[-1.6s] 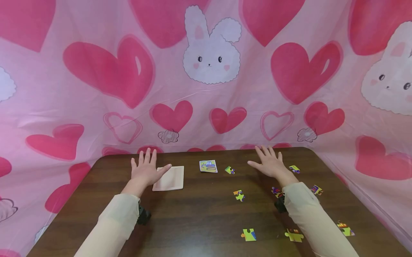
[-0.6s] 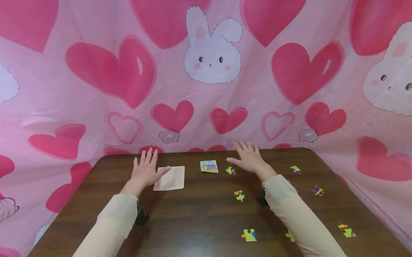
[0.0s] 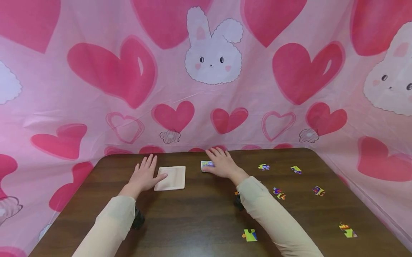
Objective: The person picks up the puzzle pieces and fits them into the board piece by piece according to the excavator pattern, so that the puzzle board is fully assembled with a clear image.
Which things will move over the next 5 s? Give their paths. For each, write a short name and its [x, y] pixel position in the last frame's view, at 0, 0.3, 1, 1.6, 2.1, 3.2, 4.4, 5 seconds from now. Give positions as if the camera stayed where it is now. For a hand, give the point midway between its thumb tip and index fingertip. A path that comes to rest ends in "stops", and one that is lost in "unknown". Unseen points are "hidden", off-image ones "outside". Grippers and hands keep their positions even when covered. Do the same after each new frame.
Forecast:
square wooden puzzle board: [171, 178] [171, 178] [171, 179] [176, 181] [190, 192] [207, 205] stops
left hand: [159, 167] [159, 171] [160, 181] [164, 188] [178, 200] [193, 213] unknown
right hand: [204, 160] [191, 167] [181, 187] [188, 191] [205, 202] [224, 215] [231, 170] [233, 174]

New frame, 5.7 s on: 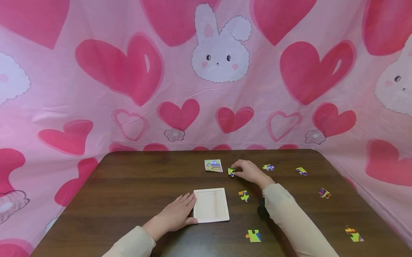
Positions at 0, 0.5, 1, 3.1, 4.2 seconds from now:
green corner puzzle piece with dark circle: [232, 172] [211, 183] [200, 197] stops
right hand: [233, 173] [212, 184] [201, 198] [231, 165] [271, 168]

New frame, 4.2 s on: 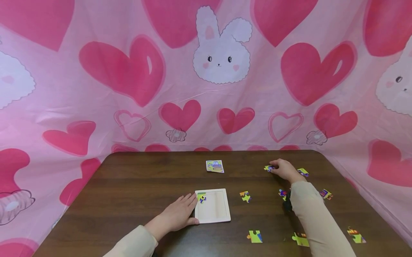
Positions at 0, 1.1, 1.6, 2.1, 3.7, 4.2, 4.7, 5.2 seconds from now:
blue and green puzzle piece: [269, 168] [262, 163] [240, 161] [218, 181] [211, 196] stops
right hand: [272, 169] [266, 165] [244, 165] [221, 185] [210, 199] [209, 200] [209, 201] [218, 186]

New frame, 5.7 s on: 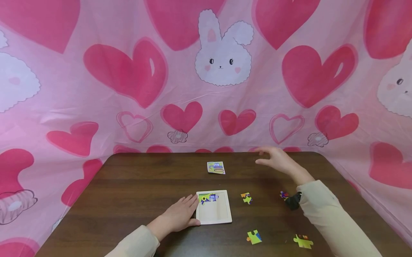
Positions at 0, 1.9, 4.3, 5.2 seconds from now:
green and purple corner puzzle piece: hidden [303, 177] [260, 168] [221, 195]
right hand: [256, 158] [307, 177] [264, 168] [223, 195]

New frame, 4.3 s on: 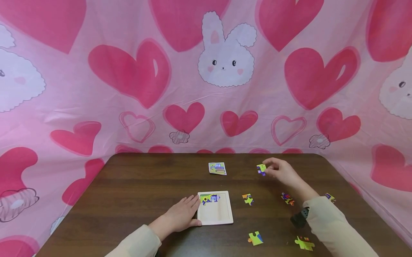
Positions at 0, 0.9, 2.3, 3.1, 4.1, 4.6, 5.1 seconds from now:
green and purple corner puzzle piece: [261, 169] [222, 195] stops
right hand: [266, 169] [224, 196] [221, 201] [235, 192] [251, 205] [253, 204] [249, 199]

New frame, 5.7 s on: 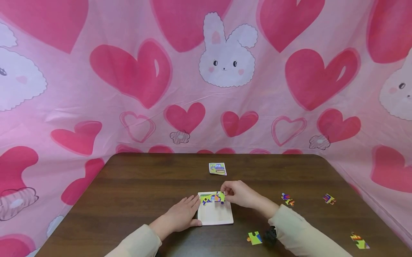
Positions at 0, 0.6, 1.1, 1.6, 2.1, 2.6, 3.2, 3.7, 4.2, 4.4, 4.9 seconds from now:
orange and green puzzle piece: [220, 197] [206, 207] stops
right hand: [224, 199] [209, 208] [207, 209] [207, 210] [205, 213] [209, 206] [244, 186] [276, 188] [290, 200] [292, 203] [293, 205]

